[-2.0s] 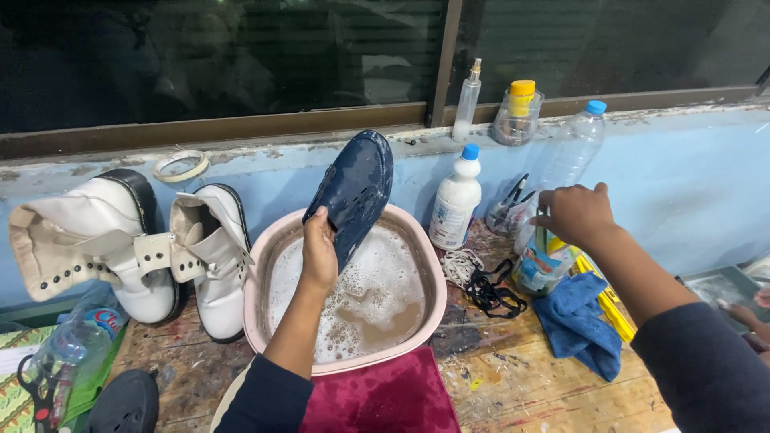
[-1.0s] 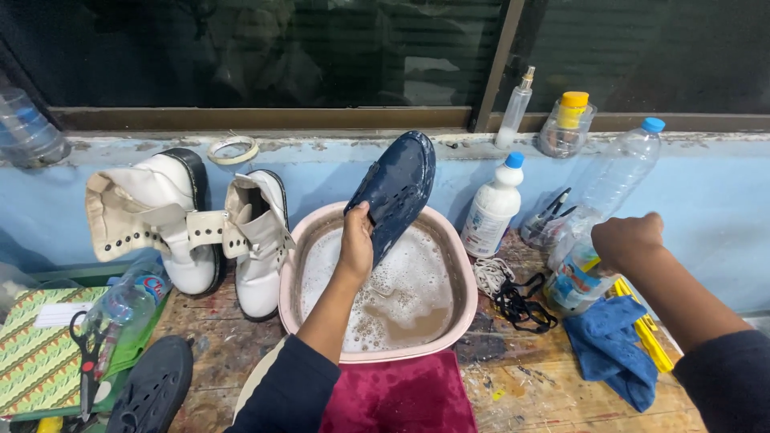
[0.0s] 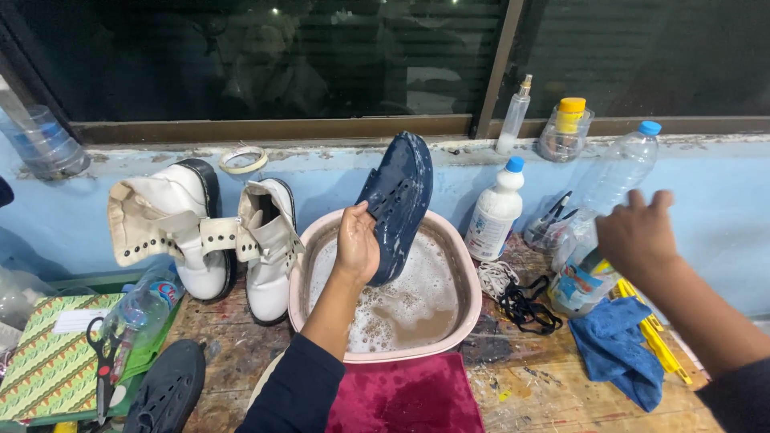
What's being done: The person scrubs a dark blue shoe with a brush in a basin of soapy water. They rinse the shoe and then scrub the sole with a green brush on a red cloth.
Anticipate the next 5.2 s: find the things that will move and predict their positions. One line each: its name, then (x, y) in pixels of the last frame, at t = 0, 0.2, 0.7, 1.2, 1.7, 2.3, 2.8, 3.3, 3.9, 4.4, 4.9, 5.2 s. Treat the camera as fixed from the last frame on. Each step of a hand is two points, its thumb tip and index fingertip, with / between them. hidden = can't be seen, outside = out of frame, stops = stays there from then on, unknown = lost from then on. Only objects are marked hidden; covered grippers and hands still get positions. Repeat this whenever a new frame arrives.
dark blue perforated shoe: (396, 206) (388, 204) (390, 211) (401, 215) (405, 300) (402, 318) outside (400, 402) (404, 390) (402, 396) stops
green scrub brush: (597, 255) (622, 253) (640, 258) (629, 248) (495, 283) (509, 301) (508, 409) (479, 403) (443, 407) (444, 409) (391, 428) (426, 426)
left hand: (360, 210)/(369, 199) (367, 209)/(372, 205) (364, 199)/(369, 191) (380, 195)/(396, 190) (414, 248)/(428, 267) (417, 276)/(417, 286) (423, 413)/(417, 426) (387, 390)/(382, 397) outside/(342, 381) outside/(339, 399) stops
right hand: (602, 240)/(617, 239) (663, 241)/(659, 246) (663, 268)/(700, 269) (670, 262)/(672, 281) (537, 296)/(526, 296) (534, 300)/(524, 308) (533, 399)/(528, 393) (506, 406)/(510, 397) (471, 413)/(480, 399) (460, 417)/(468, 408) outside/(438, 424) outside/(465, 424)

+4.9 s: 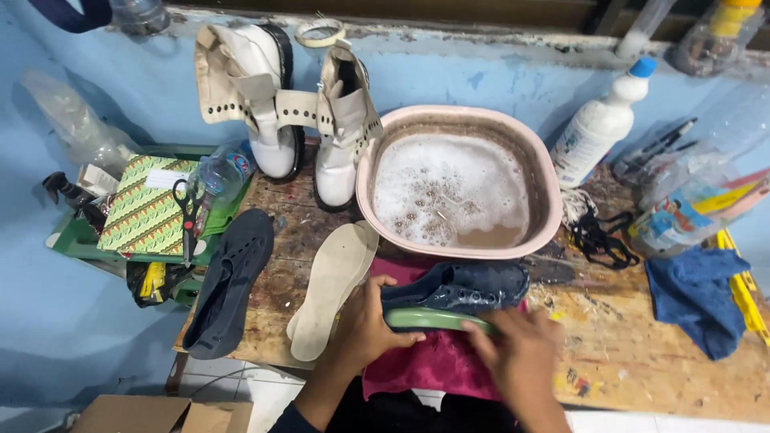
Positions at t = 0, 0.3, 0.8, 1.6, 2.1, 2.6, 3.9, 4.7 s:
dark blue perforated shoe: (452, 293) (453, 297) (466, 293) (469, 295) (471, 295) (471, 295) (456, 295) (457, 293)
green scrub brush: (439, 320) (472, 326) (521, 319) (505, 312) (542, 314) (557, 304) (557, 301) (516, 298)
left hand: (423, 342)/(390, 286) (422, 345)/(392, 290) (454, 328)/(435, 296) (450, 342)/(440, 304) (455, 336)/(440, 305) (456, 335)/(448, 312) (465, 325)/(472, 321) (468, 321)/(483, 309)
right hand: (469, 332)/(486, 326) (501, 340)/(511, 331) (549, 332)/(546, 326) (535, 321)/(538, 315) (559, 322)/(557, 316) (581, 303)/(581, 296) (581, 303)/(583, 299) (547, 290)/(551, 298)

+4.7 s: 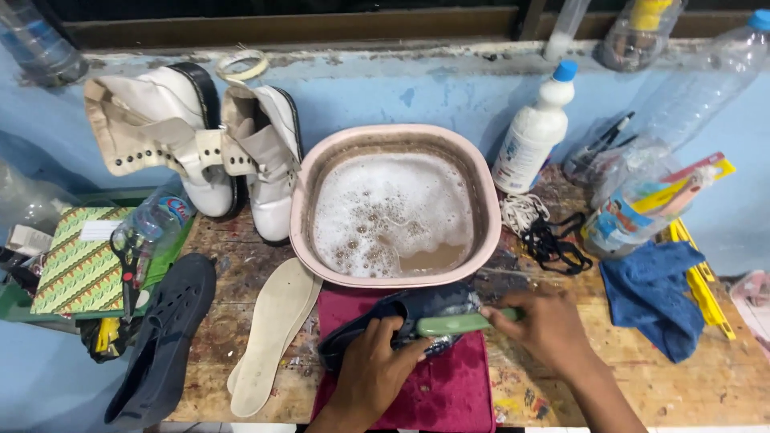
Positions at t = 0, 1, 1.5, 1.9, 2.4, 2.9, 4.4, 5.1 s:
dark blue perforated shoe: (402, 325) (403, 326) (406, 324) (404, 323) (405, 328) (406, 329) (408, 333) (403, 341)
green scrub brush: (466, 322) (476, 320) (449, 327) (491, 311) (479, 315) (474, 326) (461, 306) (450, 311)
left hand: (416, 353)/(429, 339) (425, 365)/(430, 343) (427, 364)/(432, 344) (427, 363)/(429, 341) (418, 358)/(409, 341) (406, 316)/(391, 318) (406, 329)/(392, 354) (402, 333)/(391, 353)
right hand: (494, 312)/(502, 318) (491, 306)/(492, 304) (474, 320)/(481, 317) (505, 309)/(509, 313) (503, 308)/(505, 311) (502, 315)/(511, 313) (482, 297)/(487, 293) (475, 298)/(480, 295)

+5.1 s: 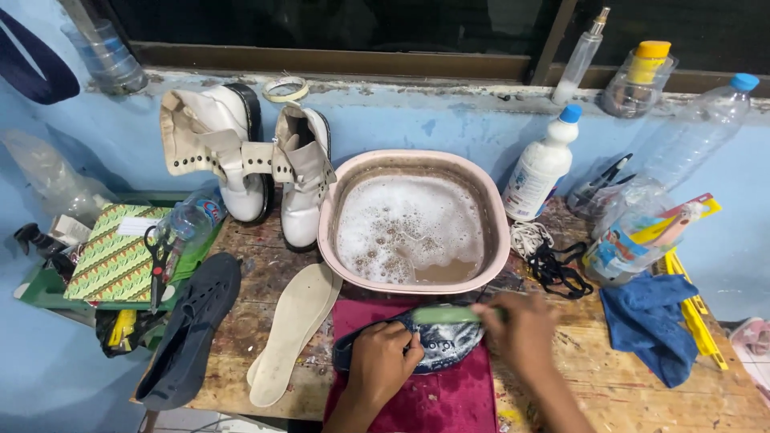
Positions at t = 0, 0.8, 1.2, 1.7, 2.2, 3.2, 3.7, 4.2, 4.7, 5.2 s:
green scrub brush: (457, 315) (483, 306) (465, 310) (481, 319) (460, 317) (447, 325) (485, 319) (483, 321) (480, 353) (496, 361)
right hand: (481, 303)/(486, 301) (494, 301)/(508, 299) (486, 306)/(502, 305) (497, 317)/(511, 315) (479, 316)/(498, 315) (479, 311)/(485, 313) (502, 316)/(514, 316) (503, 317)/(509, 320) (514, 339)/(520, 341) (525, 346)/(525, 349)

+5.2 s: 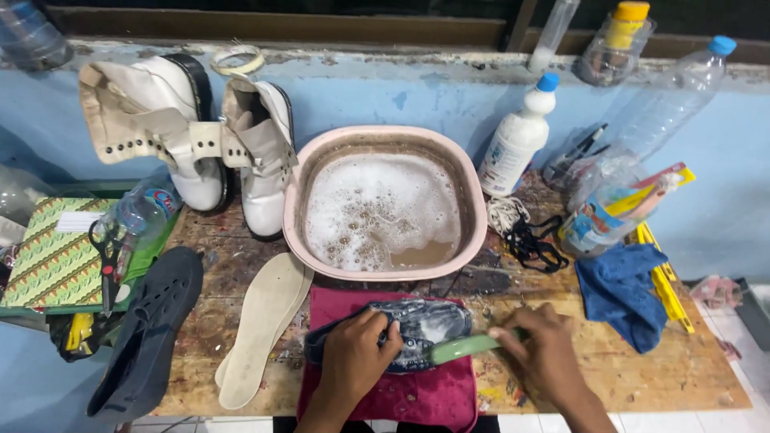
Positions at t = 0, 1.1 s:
left hand: (392, 324)/(376, 345) (415, 357)/(377, 287)

